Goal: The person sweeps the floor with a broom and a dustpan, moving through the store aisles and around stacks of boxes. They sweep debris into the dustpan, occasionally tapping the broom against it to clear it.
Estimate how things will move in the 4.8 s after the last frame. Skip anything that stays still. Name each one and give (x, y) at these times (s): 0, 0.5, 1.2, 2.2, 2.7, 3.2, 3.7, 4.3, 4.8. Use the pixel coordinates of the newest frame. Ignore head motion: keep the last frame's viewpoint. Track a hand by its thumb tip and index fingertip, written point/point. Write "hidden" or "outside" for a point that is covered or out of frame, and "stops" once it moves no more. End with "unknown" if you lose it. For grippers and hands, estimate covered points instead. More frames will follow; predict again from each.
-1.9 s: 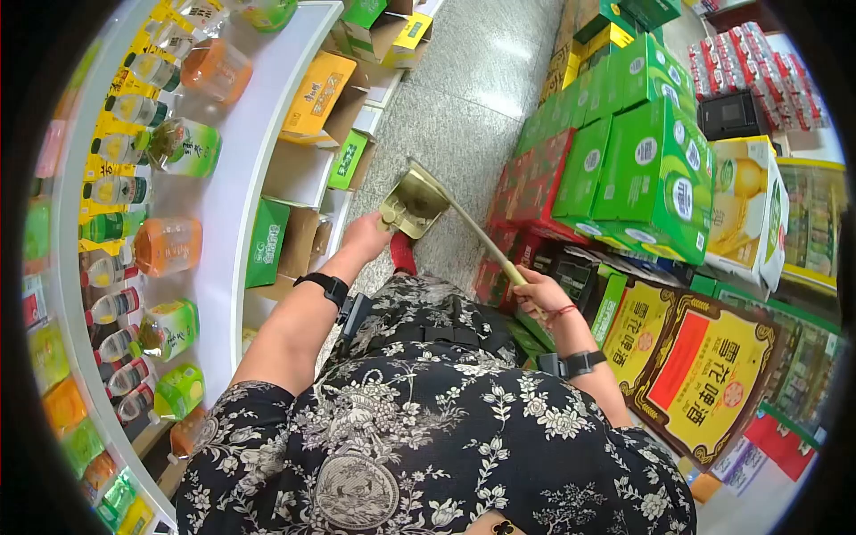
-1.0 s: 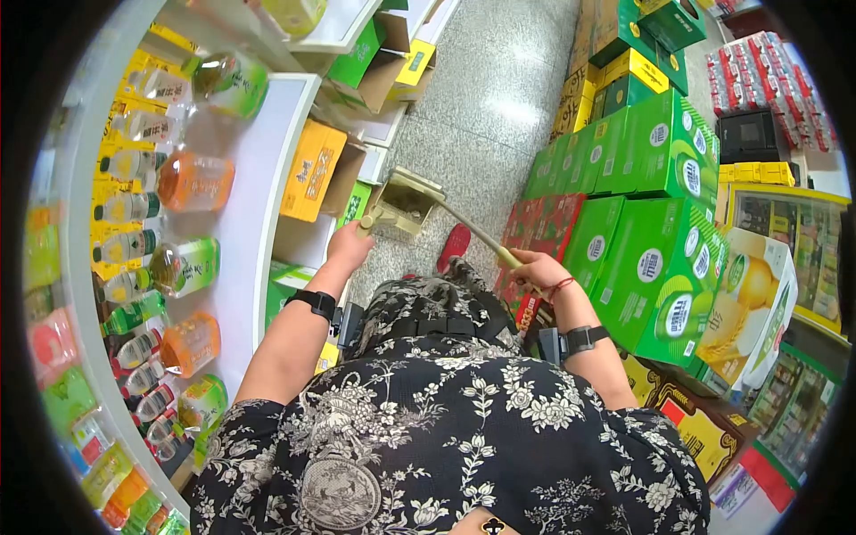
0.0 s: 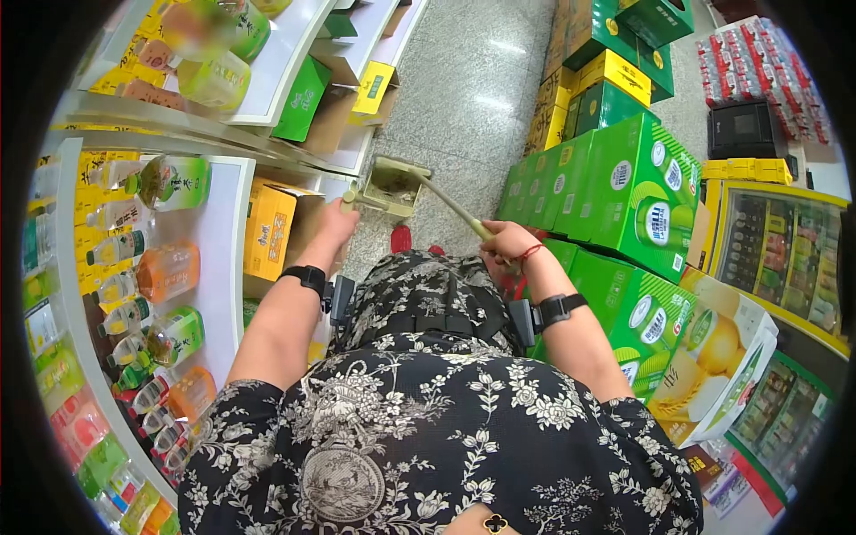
pale yellow-green long-handled dustpan: (391, 191) (404, 121) (416, 75) (469, 19) outside outside outside outside outside
pale yellow-green broom: (448, 202) (520, 103) (476, 78) (518, 25) outside outside outside outside outside
left hand: (357, 213)/(351, 206) (369, 148)/(364, 138) (387, 96)/(388, 90) (436, 20)/(432, 22) outside outside outside outside outside
right hand: (482, 250)/(479, 225) (537, 149)/(539, 142) (526, 125)/(523, 116) (557, 54)/(548, 50) (578, 19)/(579, 20) outside outside outside outside

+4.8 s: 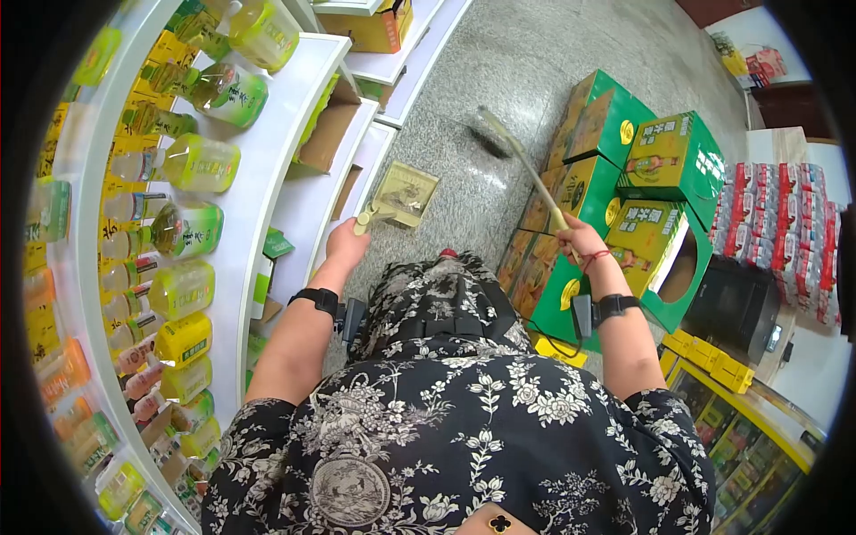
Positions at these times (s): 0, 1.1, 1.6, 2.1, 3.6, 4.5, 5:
pale yellow-green long-handled dustpan: (403, 195) (421, 92) (452, 66) (490, 34) outside outside outside
pale yellow-green broom: (531, 171) (531, 85) (511, 82) (579, 28) (570, 2) (621, 3) outside
left hand: (366, 235)/(362, 224) (390, 125)/(389, 120) (411, 92)/(407, 90) (451, 54)/(446, 55) outside outside outside
right hand: (559, 236)/(563, 213) (558, 137)/(562, 130) (554, 121)/(550, 112) (605, 59)/(601, 54) (584, 17)/(583, 21) (626, 11)/(623, 15) (660, 11)/(654, 16)

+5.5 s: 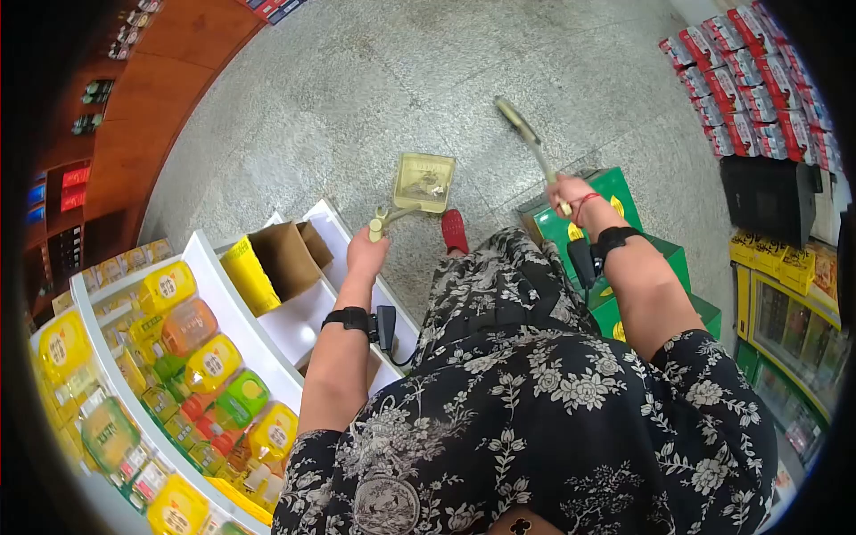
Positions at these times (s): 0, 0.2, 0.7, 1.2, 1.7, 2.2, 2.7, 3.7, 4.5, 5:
pale yellow-green long-handled dustpan: (423, 183) (420, 163) (441, 127) (501, 92) (547, 57) (585, 32) (607, 14) (658, 24) (703, 46) (706, 31)
pale yellow-green broom: (538, 151) (490, 160) (556, 129) (583, 116) (650, 96) (652, 84) (677, 64) (719, 75) (737, 81) (745, 66)
left hand: (385, 242)/(382, 237) (379, 217)/(377, 212) (389, 170)/(386, 163) (435, 114)/(434, 109) (491, 53)/(486, 51) (542, 20)/(535, 19) outside (627, 1)/outside (683, 22)/(677, 19) (689, 13)/(683, 11)
right hand: (546, 190)/(545, 182) (523, 206)/(520, 187) (588, 187)/(588, 168) (595, 158)/(591, 147) (670, 150)/(664, 138) (655, 111)/(652, 108) (701, 104)/(695, 103) (733, 103)/(728, 105) (751, 107)/(743, 106) (750, 80)/(747, 79)

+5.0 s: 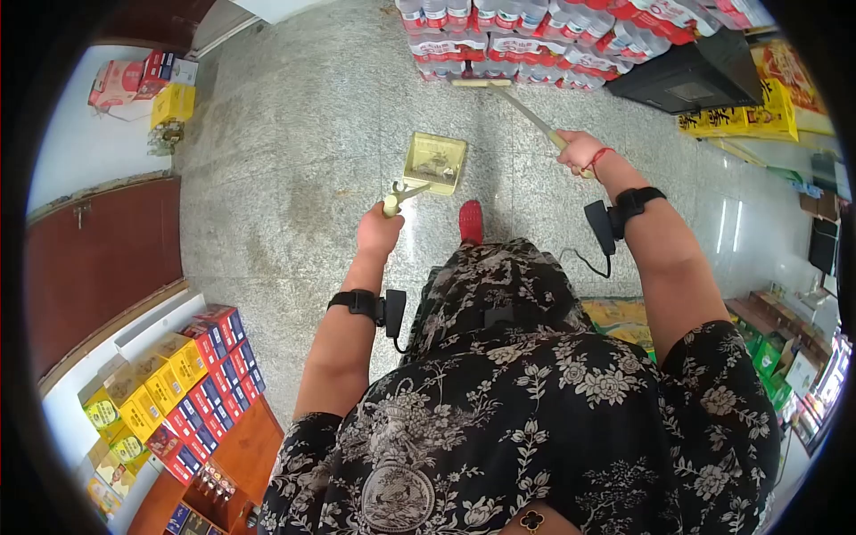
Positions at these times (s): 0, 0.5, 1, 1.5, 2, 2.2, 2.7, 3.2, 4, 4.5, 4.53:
pale yellow-green long-handled dustpan: (435, 163) (431, 144) (495, 133) (579, 124) (632, 120) (629, 124) (631, 133) (666, 144) (709, 157) (704, 140) (704, 140)
pale yellow-green broom: (527, 114) (516, 160) (574, 104) (655, 150) (686, 148) (679, 164) (699, 162) (705, 174) (739, 165) stops
left hand: (398, 218)/(392, 211) (401, 199)/(396, 191) (452, 189)/(448, 183) (543, 160)/(537, 157) (606, 146)/(593, 137) (608, 150)/(594, 140) (610, 164)/(598, 152) (651, 174)/(640, 165) (703, 191)/(693, 185) (700, 172)/(690, 165) (700, 172)/(690, 165)
right hand: (559, 159)/(552, 134) (571, 200)/(555, 176) (608, 146)/(594, 123) (706, 195)/(688, 174) (704, 195)/(696, 176) (708, 211)/(696, 191) (727, 224)/(720, 206) (724, 222)/(716, 202) (756, 203)/(747, 186) (769, 212)/(759, 197) (770, 211)/(760, 196)

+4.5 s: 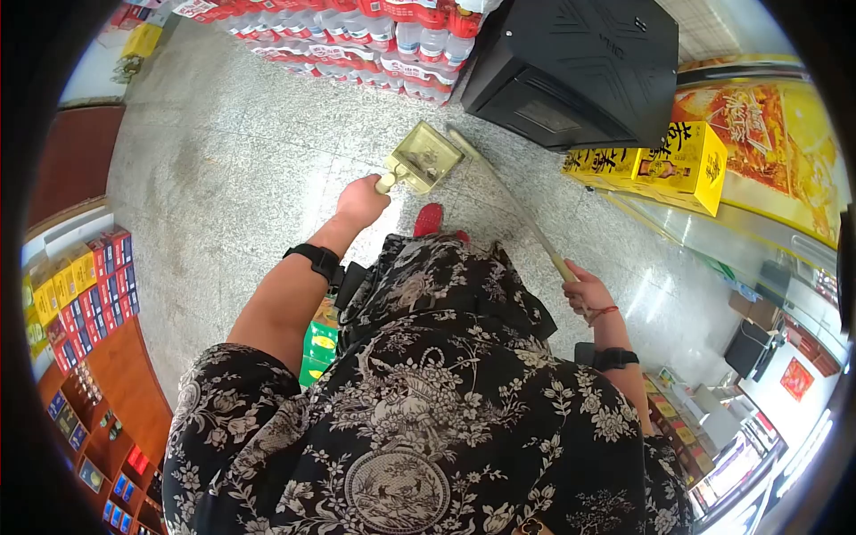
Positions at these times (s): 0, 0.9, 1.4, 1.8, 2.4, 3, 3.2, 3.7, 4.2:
pale yellow-green long-handled dustpan: (424, 158) (495, 188) (546, 245) (542, 280) (537, 347) (559, 347) (587, 332) (643, 302) (653, 310)
pale yellow-green broom: (512, 203) (576, 226) (626, 233) (605, 282) (608, 286) (623, 294) (644, 268) (678, 295) (683, 298)
left hand: (386, 199)/(381, 188) (468, 231)/(459, 220) (520, 290)/(510, 283) (531, 322)/(521, 313) (533, 381)/(525, 374) (561, 376)/(553, 370) (583, 367)/(574, 362) (630, 345)/(623, 339) (636, 350)/(630, 343)
right hand: (565, 287)/(564, 262) (623, 285)/(613, 259) (654, 282)/(647, 259) (650, 311)/(638, 287) (635, 311)/(628, 294) (668, 313)/(657, 292) (667, 290)/(658, 268) (703, 311)/(693, 294) (691, 324)/(686, 307)

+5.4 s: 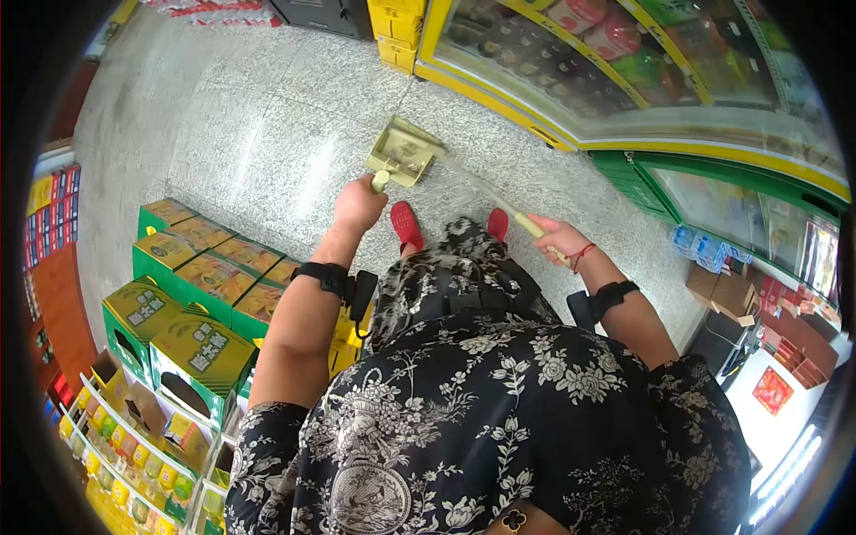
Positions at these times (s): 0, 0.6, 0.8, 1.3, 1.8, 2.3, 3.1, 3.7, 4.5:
pale yellow-green long-handled dustpan: (401, 152) (536, 177) (554, 192) (566, 197) (546, 222) (556, 242) (623, 262) (646, 276) (650, 263)
pale yellow-green broom: (481, 187) (579, 184) (591, 209) (625, 210) (606, 268) (634, 256) (664, 273) (664, 299) (666, 288)
left hand: (381, 196)/(376, 187) (496, 220)/(487, 210) (522, 226)/(509, 216) (536, 236)/(525, 226) (523, 252)/(513, 243) (529, 268)/(520, 259) (602, 290)/(594, 281) (635, 294)/(627, 286) (641, 283)/(635, 274)
right hand: (535, 245)/(528, 217) (596, 237)/(590, 210) (611, 250)/(599, 226) (639, 262)/(635, 238) (629, 309)/(621, 284) (639, 295)/(638, 275) (671, 319)/(670, 298) (678, 331)/(673, 314) (678, 324)/(674, 307)

